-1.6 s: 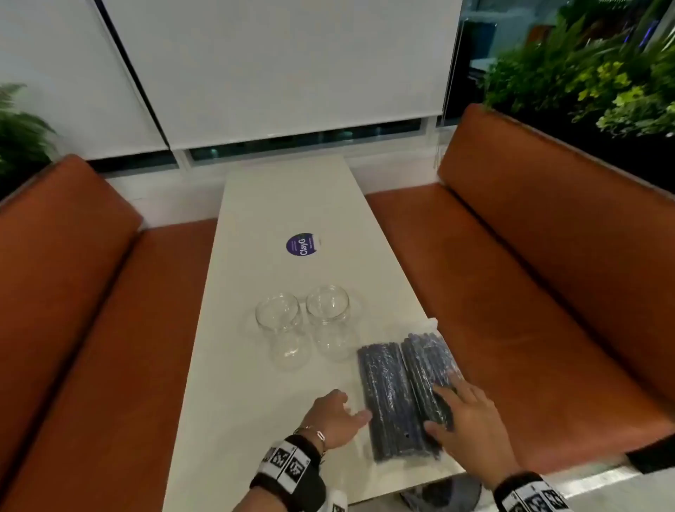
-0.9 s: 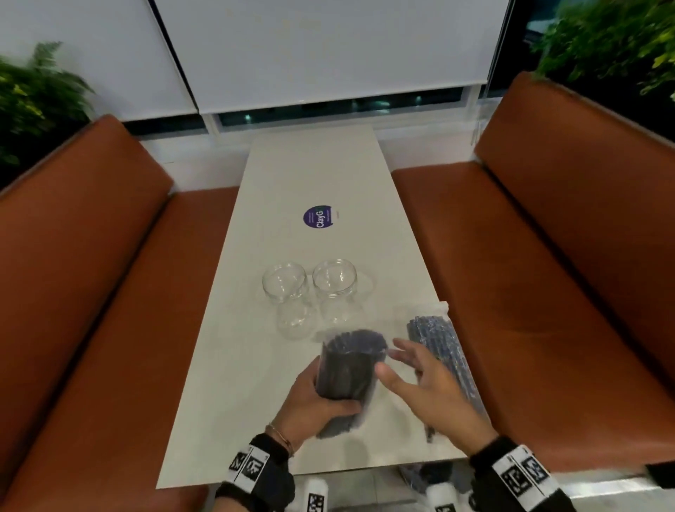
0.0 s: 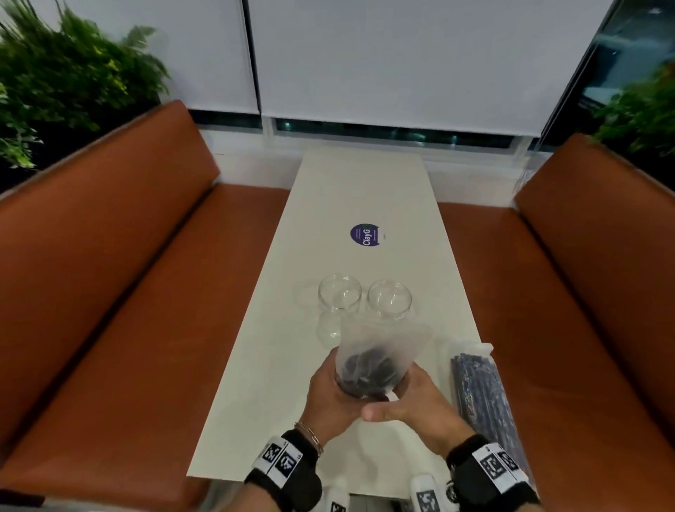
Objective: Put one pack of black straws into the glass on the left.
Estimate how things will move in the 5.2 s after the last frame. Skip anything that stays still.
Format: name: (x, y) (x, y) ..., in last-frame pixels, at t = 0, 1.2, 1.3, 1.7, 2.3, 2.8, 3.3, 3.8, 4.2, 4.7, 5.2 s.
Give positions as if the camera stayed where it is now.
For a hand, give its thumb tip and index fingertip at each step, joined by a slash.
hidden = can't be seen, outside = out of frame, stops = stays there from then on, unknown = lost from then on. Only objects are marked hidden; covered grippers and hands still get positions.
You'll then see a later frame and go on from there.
bundle of thin black straws: (369, 375) (346, 373) (350, 377) (363, 381) (308, 314) (308, 277) (319, 257) (332, 258) (329, 284) stops
narrow clear plastic bag: (377, 357) (343, 389) (345, 395) (347, 395) (305, 309) (303, 269) (314, 239) (332, 223) (336, 192) (243, 209) (280, 366)
left hand: (385, 401)/(362, 362) (368, 397)/(345, 361) (366, 403)/(347, 367) (368, 419)/(349, 389) (278, 349)/(289, 307) (286, 282)/(304, 255) (302, 236)/(308, 200) (335, 184)/(336, 181) (337, 138)/(331, 138) (171, 188)/(185, 195) (219, 364)/(222, 384)
right hand: (361, 417)/(366, 358) (330, 405)/(334, 384) (335, 432)/(345, 370) (371, 413)/(372, 320) (344, 328)/(321, 282) (306, 311)/(327, 269) (307, 304)/(332, 275) (305, 303)/(342, 262) (307, 304)/(338, 262) (318, 311)/(359, 234) (347, 356)/(344, 360)

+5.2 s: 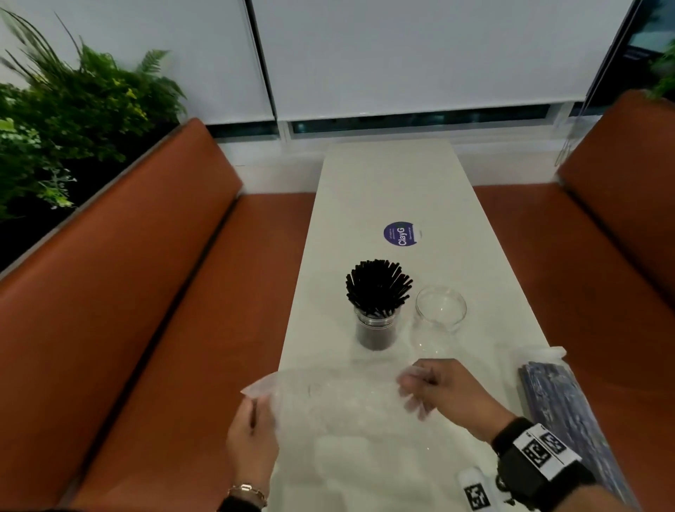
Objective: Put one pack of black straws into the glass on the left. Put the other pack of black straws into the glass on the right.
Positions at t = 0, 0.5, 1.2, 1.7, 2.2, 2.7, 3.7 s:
bundle of thick black straws: (571, 425) (571, 425) (570, 436) (594, 448) outside (635, 464) outside
narrow clear plastic bag: (337, 406) (348, 462) (304, 412) (354, 427) stops
wide clear plastic bag: (567, 420) (567, 420) (566, 428) (594, 443) outside outside outside
left hand: (268, 396)/(273, 417) (318, 421)/(291, 391) (285, 398)/(279, 415) (382, 421)/(370, 413) (569, 463)/(537, 370) (471, 378)/(466, 372) (444, 384)/(443, 372)
right hand: (404, 380)/(402, 384) (414, 412)/(397, 424) (537, 426)/(598, 414) (542, 451)/(584, 437) outside/(547, 456) (554, 466)/(546, 400) (485, 387)/(493, 386)

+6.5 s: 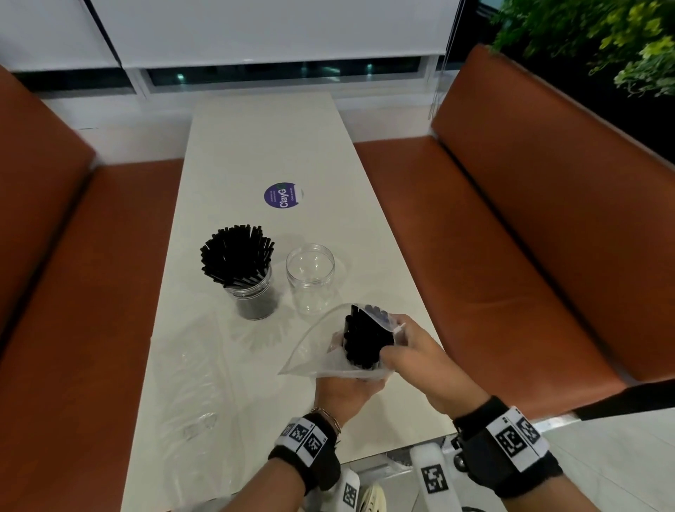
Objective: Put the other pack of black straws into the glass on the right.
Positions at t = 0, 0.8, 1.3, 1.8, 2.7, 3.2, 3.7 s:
bundle of thick black straws: (366, 338) (372, 342) (380, 344) (385, 346) (270, 344) (273, 325) (342, 325)
wide clear plastic bag: (335, 346) (344, 354) (354, 353) (357, 354) (250, 375) (250, 341) (323, 308)
clear glass jar: (312, 279) (312, 279) (312, 279) (312, 279) (312, 279) (324, 294) (367, 330)
left hand: (385, 359)/(370, 356) (359, 356)/(366, 352) (383, 383)/(362, 360) (401, 389)/(374, 350) (296, 394)/(282, 402) (274, 391)/(253, 366) (286, 345)/(299, 311)
right hand: (384, 361)/(372, 327) (385, 320)/(393, 319) (416, 358)/(376, 318) (377, 391)/(378, 337) (321, 304)/(338, 241) (319, 327)/(324, 264) (346, 367)/(359, 281)

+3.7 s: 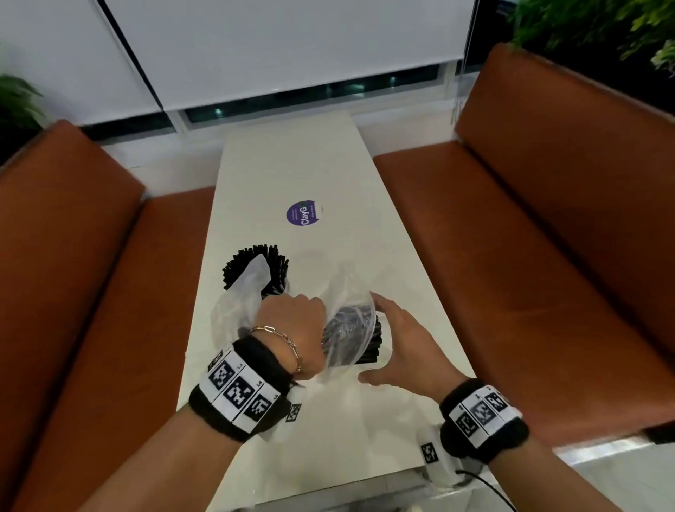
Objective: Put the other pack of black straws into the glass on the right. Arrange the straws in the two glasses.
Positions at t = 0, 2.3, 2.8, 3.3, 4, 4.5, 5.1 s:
bundle of thick black straws: (346, 338) (366, 335) (358, 305) (346, 277) stops
wide clear plastic bag: (332, 322) (364, 256) (273, 337) (204, 398) (252, 431) (255, 415) (251, 495)
clear glass jar: (378, 343) (368, 372) (360, 334) (344, 306) stops
left hand: (297, 358)/(310, 325) (358, 228)/(330, 274) unknown
right hand: (359, 380)/(370, 294) (344, 379)/(365, 330) (340, 339)/(369, 289) (305, 385)/(325, 352) (323, 459)/(314, 442) (295, 340)/(288, 364) (239, 389)/(238, 410)

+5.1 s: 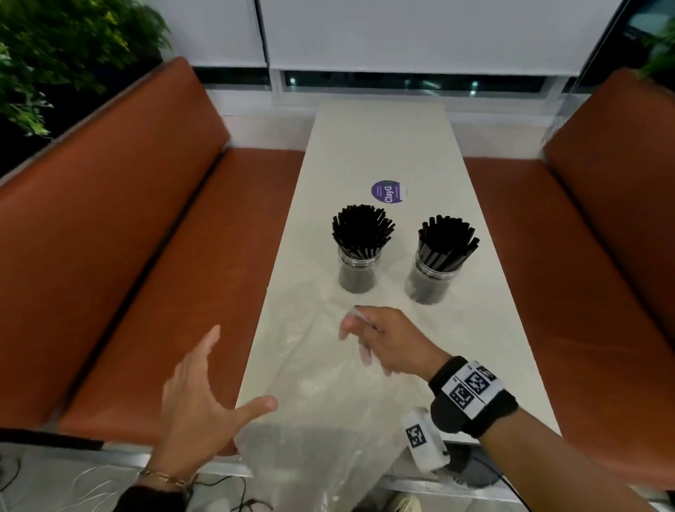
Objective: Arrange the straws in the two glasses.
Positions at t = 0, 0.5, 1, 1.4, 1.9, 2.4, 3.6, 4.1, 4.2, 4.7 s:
bundle of thin black straws: (362, 244) (362, 244) (362, 244) (362, 244) (362, 244) (362, 244) (362, 244) (355, 221) (353, 223) (365, 244)
bundle of thick black straws: (441, 255) (441, 255) (441, 255) (441, 255) (439, 243) (432, 227) (444, 233) stops
wide clear plastic bag: (322, 417) (298, 360) (296, 356) (278, 341) stops
left hand: (278, 398)/(222, 330) (268, 331)/(267, 348) (348, 374)/(318, 329) (379, 337)/(366, 310) (449, 287)/(440, 252) (465, 256)/(425, 238) (368, 286)/(320, 262) unknown
right hand: (351, 319)/(346, 336) (419, 290)/(428, 281) (442, 296)/(485, 266) (437, 275)/(484, 217) (431, 267)/(434, 206) (417, 222)/(426, 215) (372, 258)/(395, 193) (317, 234)/(380, 194) (319, 231)/(375, 191) (349, 222)/(357, 214)

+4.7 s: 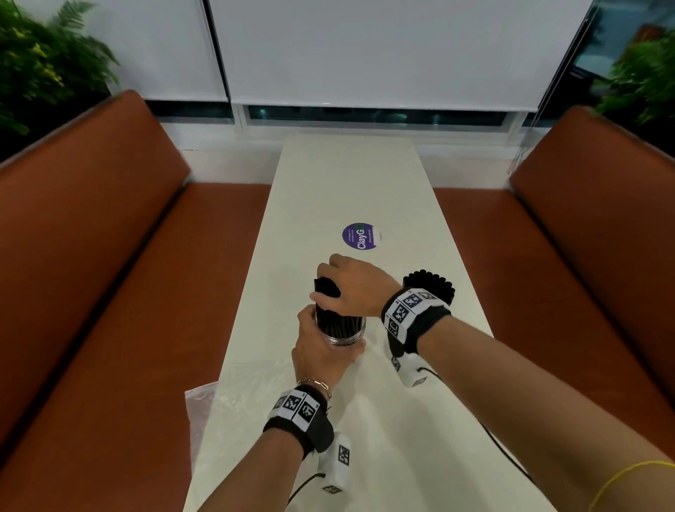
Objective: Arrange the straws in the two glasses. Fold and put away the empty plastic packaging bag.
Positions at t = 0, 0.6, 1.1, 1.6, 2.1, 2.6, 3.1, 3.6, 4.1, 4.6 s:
wide clear plastic bag: (237, 422) (237, 422) (237, 422) (237, 422) (237, 422) (237, 422) (262, 467) (235, 455) (245, 493) (241, 496)
left hand: (365, 342)/(321, 309) (366, 341)/(321, 311) (364, 344)/(324, 308) (363, 331)/(325, 310) (357, 343)/(291, 302) (224, 458)/(181, 473) (196, 472)/(196, 476) outside outside outside
right hand: (314, 294)/(324, 280) (310, 297)/(311, 284) (310, 310)/(304, 259) (343, 386)/(345, 336) (395, 427)/(393, 393) (301, 458)/(333, 401) (292, 476)/(302, 462) (263, 505)/(277, 479) (359, 410)/(321, 435) (322, 494)/(322, 487)

